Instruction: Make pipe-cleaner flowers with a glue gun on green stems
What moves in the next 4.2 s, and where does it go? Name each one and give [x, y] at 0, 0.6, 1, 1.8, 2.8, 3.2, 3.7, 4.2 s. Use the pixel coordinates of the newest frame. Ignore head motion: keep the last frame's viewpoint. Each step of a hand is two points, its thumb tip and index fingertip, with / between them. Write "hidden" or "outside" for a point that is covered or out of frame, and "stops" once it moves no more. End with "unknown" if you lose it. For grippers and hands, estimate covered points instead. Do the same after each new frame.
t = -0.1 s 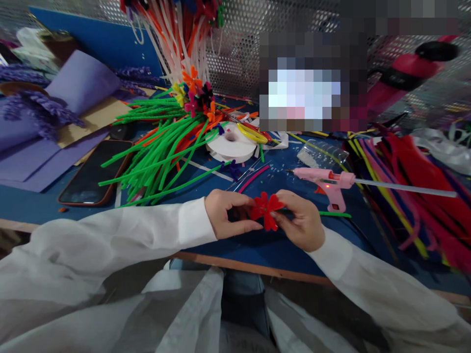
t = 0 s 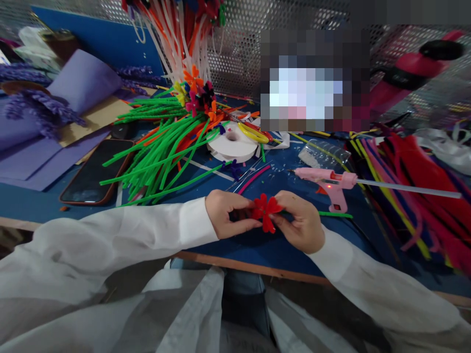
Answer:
red pipe-cleaner flower with green stem: [266, 212] [266, 213] [267, 213] [265, 250] [188, 196] [245, 201] [247, 199] [252, 202]
left hand: [262, 226]/[260, 216] [258, 221]/[258, 218] [259, 223]/[259, 221] [265, 252]/[276, 230] [218, 188]/[228, 169] [240, 197]/[250, 194] [240, 194]/[251, 193] [242, 197]/[254, 197]
right hand: [270, 211]/[268, 216] [269, 213]/[269, 219] [269, 213]/[270, 220] [270, 251]/[263, 242] [313, 228]/[323, 235] [355, 188]/[350, 180] [332, 174]/[321, 167] [337, 198]/[333, 190]

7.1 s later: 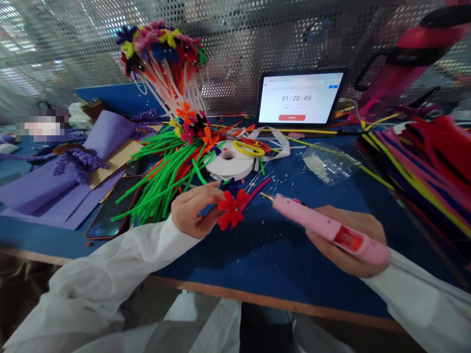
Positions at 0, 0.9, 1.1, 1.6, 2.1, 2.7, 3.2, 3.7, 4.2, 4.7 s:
red pipe-cleaner flower with green stem: [233, 209] [232, 211] [232, 211] [234, 210] [238, 214] [235, 221] [235, 221] [234, 219] [234, 219] [233, 225]
pink glue gun: [331, 232] [302, 204] stops
small white bead: hidden hidden hidden [346, 179] [312, 258] [237, 222] [239, 217] [238, 222] [236, 222] [240, 226]
left hand: [229, 211]/[227, 208] [231, 214]/[229, 209] [229, 211]/[229, 209] [228, 210]/[228, 208] [232, 213]/[232, 211] [231, 219]/[231, 218] [231, 220]/[231, 218] [230, 219]/[230, 217] [231, 220]/[229, 218] [231, 223]/[231, 221]
right hand: [309, 231]/[310, 226] [338, 181]/[334, 180] [332, 181]/[328, 181] [350, 182]/[348, 177] [338, 284]/[335, 286] [251, 227]/[240, 228] [255, 225]/[239, 224] [253, 233]/[240, 228] [252, 235]/[234, 227] [246, 224]/[251, 195]

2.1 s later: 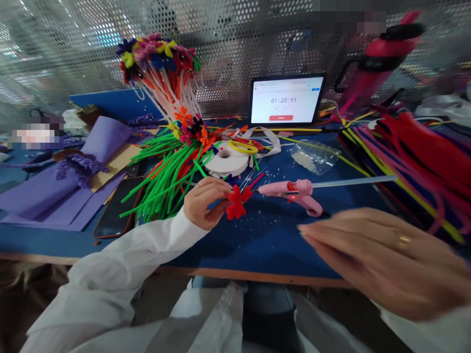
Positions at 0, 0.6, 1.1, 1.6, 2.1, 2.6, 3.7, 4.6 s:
red pipe-cleaner flower with green stem: [238, 202] [235, 206] [235, 206] [235, 205] [234, 206] [234, 209] [238, 213] [239, 213]
small white bead: [299, 227] [237, 206] [238, 202] [238, 205] [237, 206] [240, 210] hidden hidden
left hand: [233, 202]/[232, 199] [232, 206]/[232, 205] [231, 206]/[232, 205] [231, 206]/[231, 204] [232, 207]/[230, 205] [232, 209]/[232, 207] [237, 214]/[236, 210] [236, 213]/[236, 210]
right hand: [320, 247]/[314, 241] [250, 209]/[240, 209] [252, 208]/[239, 206] [251, 214]/[240, 209] [250, 217]/[235, 208] [245, 206]/[248, 183] [242, 211]/[237, 193] [240, 213]/[237, 193]

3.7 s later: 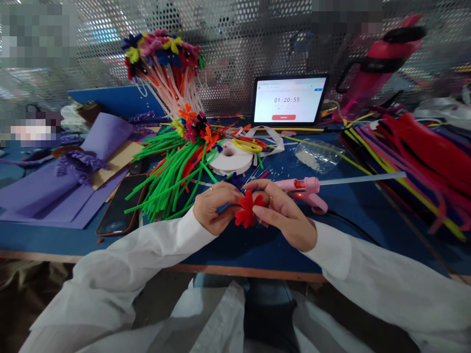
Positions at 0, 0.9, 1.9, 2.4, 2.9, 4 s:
right hand: [253, 207]/[247, 189] [251, 208]/[246, 190] [252, 207]/[245, 191] [255, 206]/[246, 191] [253, 208]/[245, 191] [310, 244]/[312, 253]

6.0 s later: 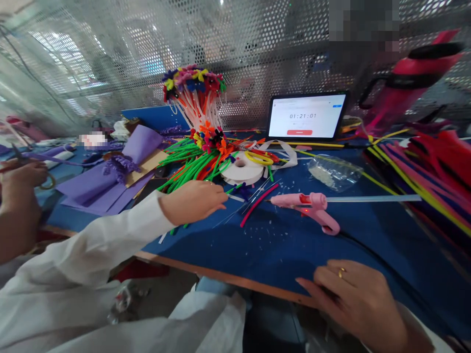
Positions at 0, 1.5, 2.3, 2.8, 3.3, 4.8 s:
left hand: [227, 205]/[223, 202] [229, 209]/[239, 203] [183, 174]/[182, 171] [172, 171]/[169, 168] [157, 184]/[153, 174] [159, 176]/[160, 168]
right hand: [302, 275]/[323, 291] [302, 275]/[313, 289] [299, 274]/[309, 285] stops

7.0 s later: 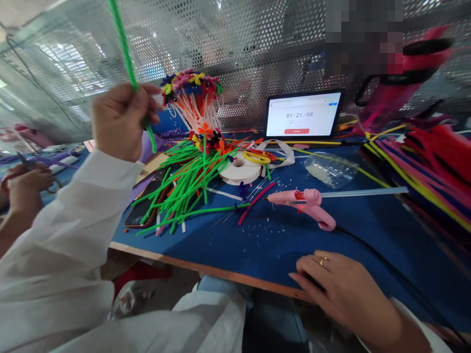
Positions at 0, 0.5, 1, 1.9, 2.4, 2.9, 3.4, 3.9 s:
pink glue gun: [303, 201] [303, 201] [302, 201] [321, 188] [318, 193] stops
green pipe-cleaner stem: [132, 76] [292, 226] [261, 229] [257, 213] [252, 205] [257, 209] [261, 218] [260, 214]
left hand: [153, 95]/[158, 94] [265, 225]/[277, 228] [249, 223]/[252, 225] [250, 212]/[258, 208] [247, 206]/[255, 204] [249, 210]/[257, 207] [251, 216]/[261, 213] [235, 178]/[240, 170]
right hand: [297, 270]/[305, 278] [325, 268]/[331, 270] [299, 215]/[300, 202] [315, 202]/[312, 199] [316, 206]/[315, 199] [388, 238]/[396, 238] [306, 231]/[313, 239] [304, 232]/[312, 239]

